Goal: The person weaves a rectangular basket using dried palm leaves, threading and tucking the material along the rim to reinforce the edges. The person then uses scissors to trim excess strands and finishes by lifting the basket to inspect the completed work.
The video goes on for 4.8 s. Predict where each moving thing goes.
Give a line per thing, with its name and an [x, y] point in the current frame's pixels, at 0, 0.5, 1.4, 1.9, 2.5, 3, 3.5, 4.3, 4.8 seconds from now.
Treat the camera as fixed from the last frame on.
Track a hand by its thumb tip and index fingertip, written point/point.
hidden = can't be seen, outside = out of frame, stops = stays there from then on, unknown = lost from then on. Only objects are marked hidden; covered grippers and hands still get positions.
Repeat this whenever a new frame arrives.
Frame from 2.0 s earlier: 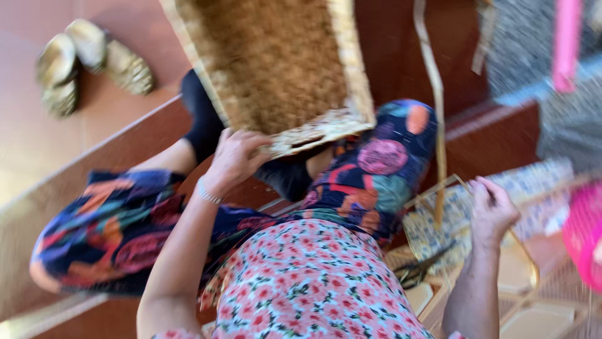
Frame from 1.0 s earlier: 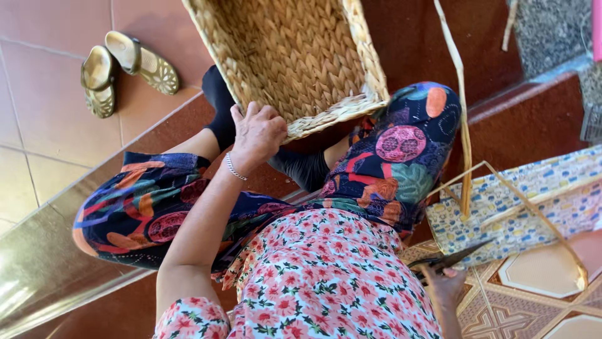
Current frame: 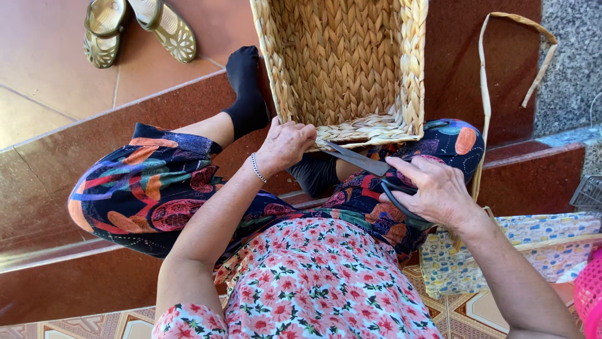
woven rectangular basket: [343, 61] [344, 70] [339, 76] [337, 78] [337, 79] [334, 60] [344, 51] [329, 22] [323, 27]
black-handled scissors: [386, 175] [373, 166] [366, 166] [338, 164] [331, 157] [321, 151] [403, 130] [428, 77] [424, 76]
left hand: [312, 142]/[309, 140] [313, 144]/[314, 142] [279, 111]/[283, 109] [285, 111]/[286, 107] [280, 104]/[281, 93] [283, 101]/[287, 94] [298, 111]/[286, 81] outside outside
right hand: [385, 196]/[390, 158] [386, 187]/[378, 154] [361, 198]/[371, 158] [332, 189]/[340, 152] [336, 180]/[335, 147] [328, 172]/[327, 140] [395, 156]/[404, 122] [434, 90]/[406, 88] [427, 94]/[402, 93]

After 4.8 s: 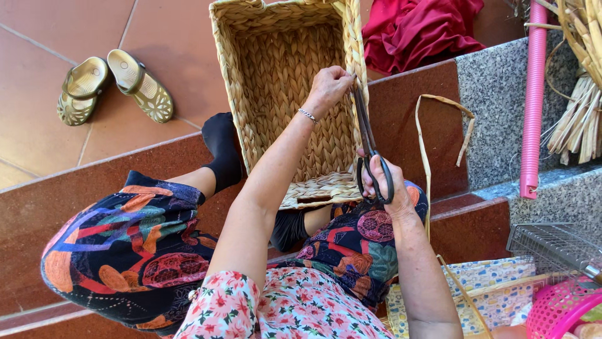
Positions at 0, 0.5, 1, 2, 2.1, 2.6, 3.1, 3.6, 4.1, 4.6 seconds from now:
woven rectangular basket: [290, 99] [291, 97] [293, 95] [295, 97] [300, 98] [303, 106] [296, 125] [300, 137] [299, 140] [296, 118]
black-handled scissors: [369, 146] [378, 138] [377, 136] [388, 127] [401, 120] [385, 126] [363, 151] [365, 158] [366, 161] [362, 150]
left hand: [359, 70]/[353, 78] [359, 72]/[351, 80] [355, 71]/[349, 77] [254, 103]/[224, 76] [257, 121]/[220, 95] [255, 135]/[251, 115] [253, 159]/[240, 132] [291, 229]/[289, 200] [299, 235]/[307, 192] [310, 215]/[313, 186]
right hand: [376, 156]/[357, 153] [390, 142]/[363, 148] [390, 139]/[363, 147] [371, 143]/[377, 129] [374, 137]/[387, 123] [370, 143]/[380, 127] [355, 165]/[367, 147] [356, 175]/[368, 154] [358, 177]/[369, 156] [354, 167]/[365, 147]

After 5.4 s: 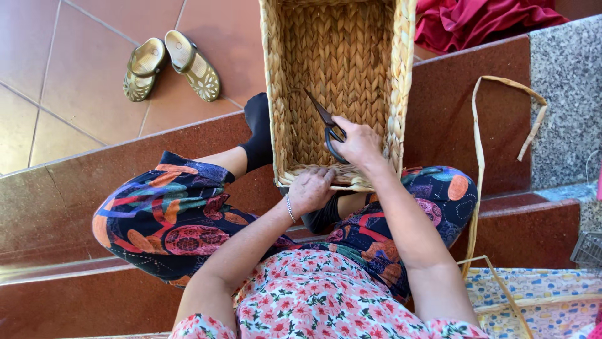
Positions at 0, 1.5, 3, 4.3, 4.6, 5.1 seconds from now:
woven rectangular basket: [337, 89] [339, 47] outside [390, 14] [377, 12] [364, 16]
black-handled scissors: [329, 125] [530, 222] [510, 265] outside [528, 336] [588, 314]
left hand: [334, 193]/[332, 172] [345, 77]/[323, 86] [295, 14]/[307, 2] outside outside outside
right hand: [326, 142]/[331, 112] [488, 206]/[522, 194] [459, 259]/[487, 259] [459, 279]/[484, 296] [461, 250]/[494, 258] [504, 241]/[527, 238]

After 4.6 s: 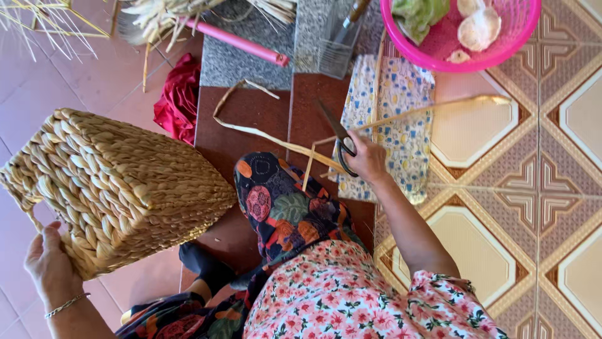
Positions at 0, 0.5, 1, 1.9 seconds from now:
woven rectangular basket: [118, 188] [122, 195] [134, 202] [118, 180]
black-handled scissors: [340, 135] [314, 97] [319, 99] [319, 99]
long pale dried leaf strand: [252, 131] [252, 131] [278, 137] [346, 132]
thin bent tan leaf strand: [400, 117] [400, 117] [426, 111] [495, 119]
left hand: [46, 223]/[60, 220] [55, 238]/[67, 235] [72, 223]/[82, 223] [55, 199]/[68, 216]
right hand: [340, 149]/[345, 126] [333, 117]/[327, 103] [352, 152]/[347, 141] [482, 166]/[490, 157]

